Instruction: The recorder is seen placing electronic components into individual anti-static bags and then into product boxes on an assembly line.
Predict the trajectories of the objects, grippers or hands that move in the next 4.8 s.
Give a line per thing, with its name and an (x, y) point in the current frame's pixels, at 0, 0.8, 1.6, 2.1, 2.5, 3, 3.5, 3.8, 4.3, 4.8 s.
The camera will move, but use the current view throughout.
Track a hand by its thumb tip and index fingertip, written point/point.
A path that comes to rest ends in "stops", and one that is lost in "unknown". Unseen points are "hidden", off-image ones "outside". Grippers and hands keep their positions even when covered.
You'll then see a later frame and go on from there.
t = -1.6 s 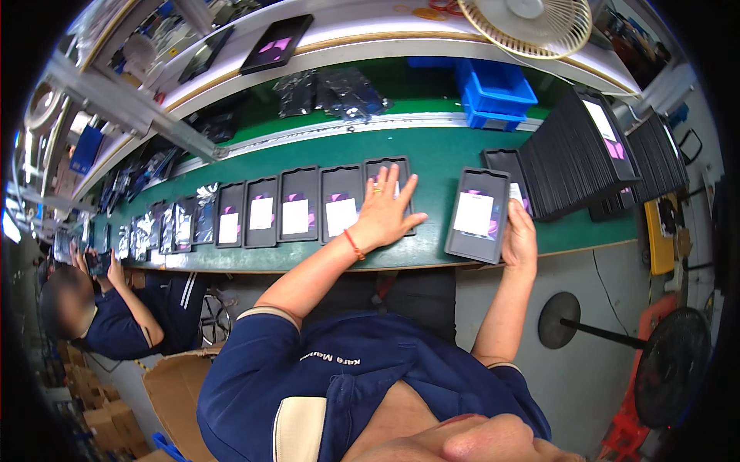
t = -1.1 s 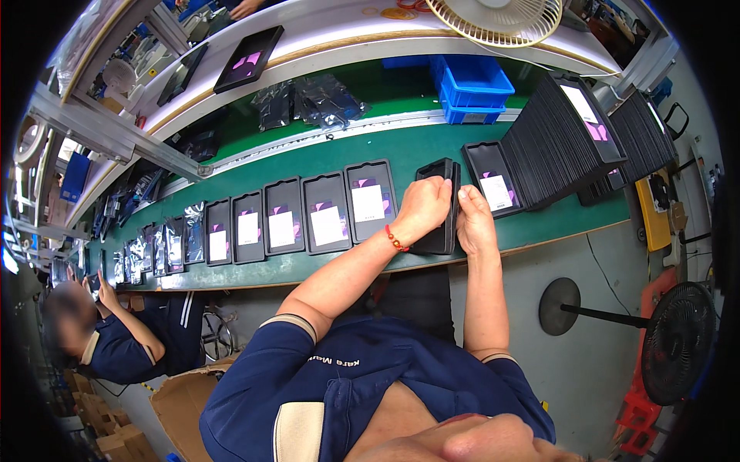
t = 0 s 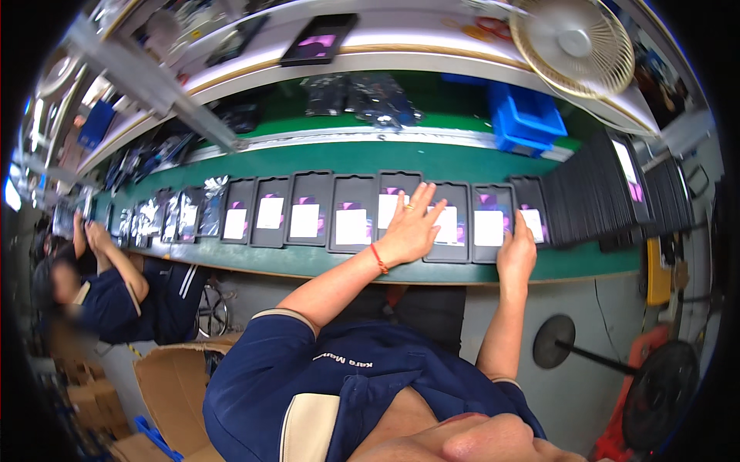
black plastic tray: (399, 203) (372, 205) stops
black plastic tray: (447, 223) (416, 218) stops
anti-static bag with part: hidden (324, 100) (232, 197) (235, 196) (230, 204) stops
anti-static bag with part: hidden (383, 108) (263, 181) (263, 200) (259, 208) stops
anti-static bag with part: hidden hidden hidden (317, 92) (330, 99) (303, 123) (301, 202) (299, 197) (295, 208) (295, 208)
anti-static bag with part: hidden hidden hidden (368, 98) (380, 106) (372, 120) (338, 211) (334, 203) (329, 222) (329, 222)
anti-static bag with part: hidden hidden hidden hidden hidden hidden hidden (319, 87) (342, 100) (372, 157)
anti-static bag with part: hidden hidden hidden hidden hidden hidden hidden (369, 97) (375, 106) (456, 170)
left hand: (437, 228)/(443, 201) (343, 120)/(349, 87) (244, 220)/(252, 200) (252, 219)/(254, 199) (332, 124)/(339, 94) (307, 152)/(316, 133) (339, 260)/(325, 216) (336, 242)/(328, 210) (349, 115)/(341, 88) (374, 195)/(393, 171)
right hand: (511, 234)/(521, 213) (417, 140)/(396, 100) (298, 200)/(290, 183) (265, 244)/(275, 198) (404, 131)/(397, 96) (402, 144)/(394, 132) (344, 281)/(356, 217) (345, 255)/(358, 202) (401, 131)/(390, 104) (477, 189)/(477, 174)

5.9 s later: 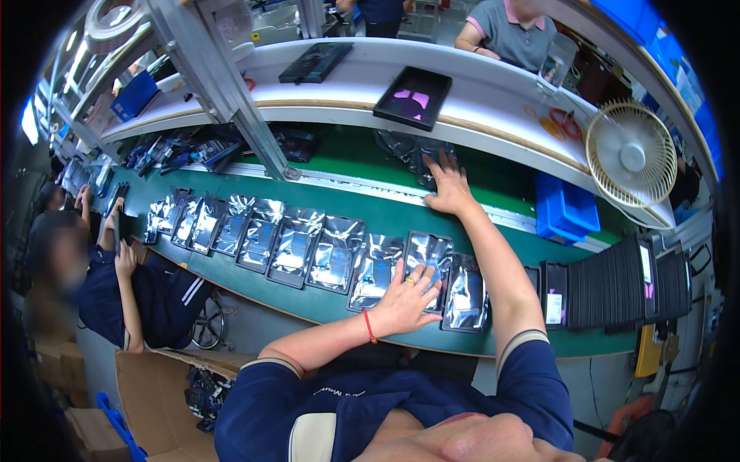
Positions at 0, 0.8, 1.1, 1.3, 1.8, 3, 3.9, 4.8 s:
black plastic tray: (532, 286) (523, 294) (522, 298) (514, 288) hidden (567, 294) (522, 312) (515, 328)
anti-static bag with part: (432, 159) (525, 286) (523, 291) (516, 280) hidden (574, 283) (529, 304) (518, 320)
left hand: (439, 318)/(438, 282) (434, 322)/(440, 288) (337, 338)/(325, 318) (206, 373)/(199, 369) (286, 404)/(286, 409) (322, 384)/(321, 390) (283, 413)/(280, 413) (349, 255)/(341, 239)
right hand: (431, 196)/(432, 162) (507, 314)/(518, 294) (526, 299)/(529, 292) (527, 283)/(537, 268) (562, 269)/(565, 270) (576, 285)/(573, 289) (526, 298)/(528, 291) (518, 319)/(522, 300)

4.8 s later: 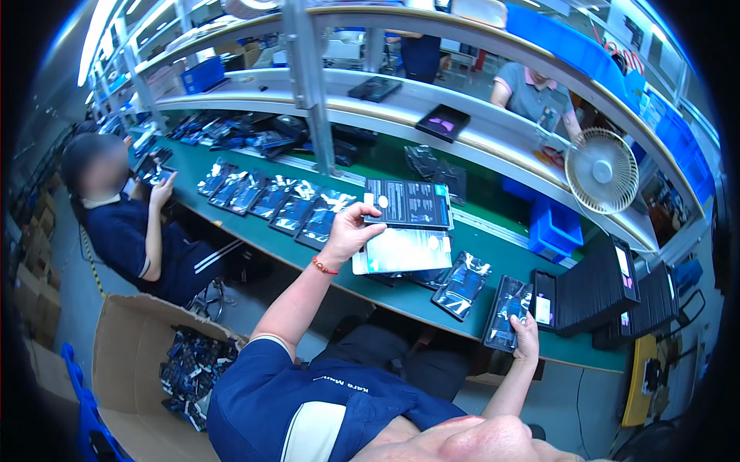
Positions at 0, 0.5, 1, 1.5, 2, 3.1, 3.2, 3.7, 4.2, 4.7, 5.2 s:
black plastic tray: (509, 314) (509, 318) (519, 318) (531, 317) (471, 248) (472, 279) (472, 277) (458, 273) (454, 283) (443, 278) hidden
anti-static bag with part: (511, 311) (512, 315) (522, 315) (535, 316) (473, 252) (472, 282) (472, 280) (455, 277) (449, 287) (442, 281) hidden
black and blue product box: (407, 203) (428, 211) (428, 214) (431, 192) (403, 292) (402, 298) (402, 298) (403, 297) (403, 302) (408, 297) (421, 294)
black and blue product box: (401, 251) (419, 255) stops
left hand: (381, 230)/(377, 216) (426, 239)/(429, 208) (427, 228)/(447, 202) (438, 210)/(452, 170) (414, 307)/(421, 252) (408, 313)/(431, 261) (409, 314)/(432, 261) (413, 315)/(424, 253) (410, 322)/(426, 257) (418, 320)/(428, 253) (428, 315)/(436, 253)
right hand: (511, 317)/(514, 304) (513, 321)/(514, 309) (522, 320)/(523, 312) (529, 321)/(534, 309) (468, 258)/(479, 247) (463, 289)/(466, 282) (463, 285)/(464, 280) (456, 280)/(460, 269) (455, 292)/(462, 283) (449, 294)/(458, 287) (459, 296)/(456, 277)

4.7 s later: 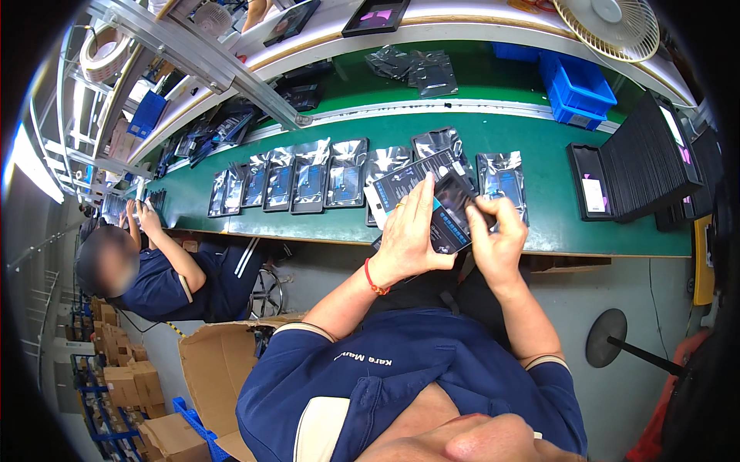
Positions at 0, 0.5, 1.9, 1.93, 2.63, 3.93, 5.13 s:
black and blue product box: (425, 231) (433, 223) (480, 216) (487, 213) (558, 196) stops
black and blue product box: (407, 182) (407, 182) (407, 182) (407, 182) (419, 196) (440, 247) (445, 239)
left hand: (447, 251)/(425, 173) (455, 245)/(433, 171) (475, 256)/(460, 183) (479, 255)/(463, 184) (400, 226)/(406, 215) (455, 259)/(435, 191) (450, 263)/(434, 189)
right hand: (470, 213)/(478, 202) (480, 215)/(469, 192) (514, 209)/(518, 191) (531, 201)/(536, 185) (446, 186)/(452, 152) (499, 197)/(523, 172) (514, 188)/(520, 172)

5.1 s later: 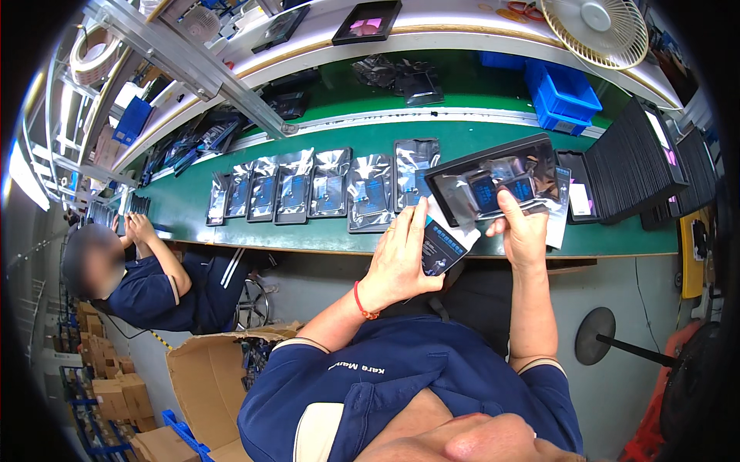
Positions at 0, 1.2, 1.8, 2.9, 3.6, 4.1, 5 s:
black plastic tray: (491, 181) (455, 207) hidden hidden hidden hidden hidden
anti-static bag with part: (497, 188) (458, 211) hidden hidden hidden hidden hidden
black and blue product box: (434, 248) (437, 249) (437, 236) (447, 239) (533, 189) (466, 214) (466, 214)
left hand: (437, 271)/(420, 199) (440, 274)/(427, 196) (444, 264)/(424, 186) (447, 268)/(430, 199) (530, 199)/(508, 166) (256, 288)/(249, 283) (343, 379)/(341, 369)
right hand: (500, 196)/(506, 180) (470, 218)/(477, 214) (465, 237)/(465, 205) (474, 229)/(472, 226) (543, 208)/(561, 196) (525, 178)/(534, 159) (563, 191)/(577, 165)

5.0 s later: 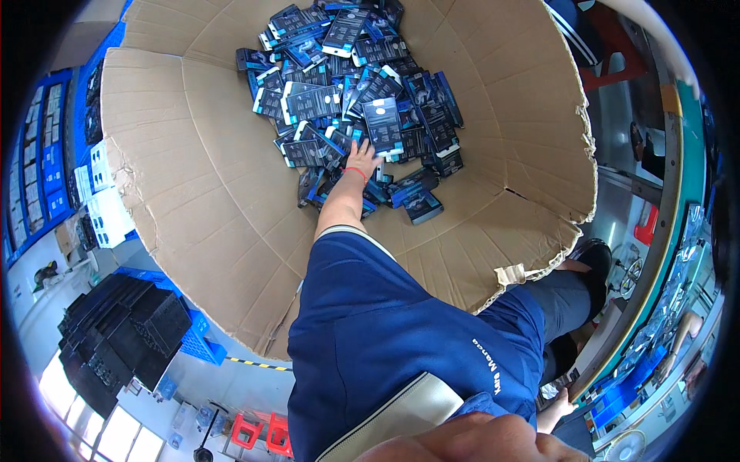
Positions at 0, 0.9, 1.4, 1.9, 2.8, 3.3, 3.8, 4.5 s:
black plastic tray: (640, 365) (640, 365) (640, 365) (640, 365) (640, 365) (628, 335) (644, 300) (638, 391)
anti-static bag with part: (640, 362) (640, 362) (640, 362) (640, 362) (640, 362) (629, 333) (645, 298) (635, 390)
black and blue product box: hidden outside (616, 417) (612, 416) (632, 380) (614, 363) (623, 329) (615, 369)
black and blue product box: hidden outside (659, 390) (642, 402) (667, 382) stops
left hand: (370, 159)/(382, 150) (383, 24)/outside (634, 395)/(639, 404) (598, 404)/(603, 430) (615, 387)/(651, 383) (610, 379)/(637, 353) (619, 344)/(648, 315) (600, 373)/(644, 359)
right hand: (566, 388)/(575, 397) (577, 402)/(581, 383) (588, 448)/(610, 414) (594, 422)/(602, 422) (631, 388)/(634, 387) (634, 343)/(630, 351) (638, 312)/(637, 321) (633, 398)/(631, 395)

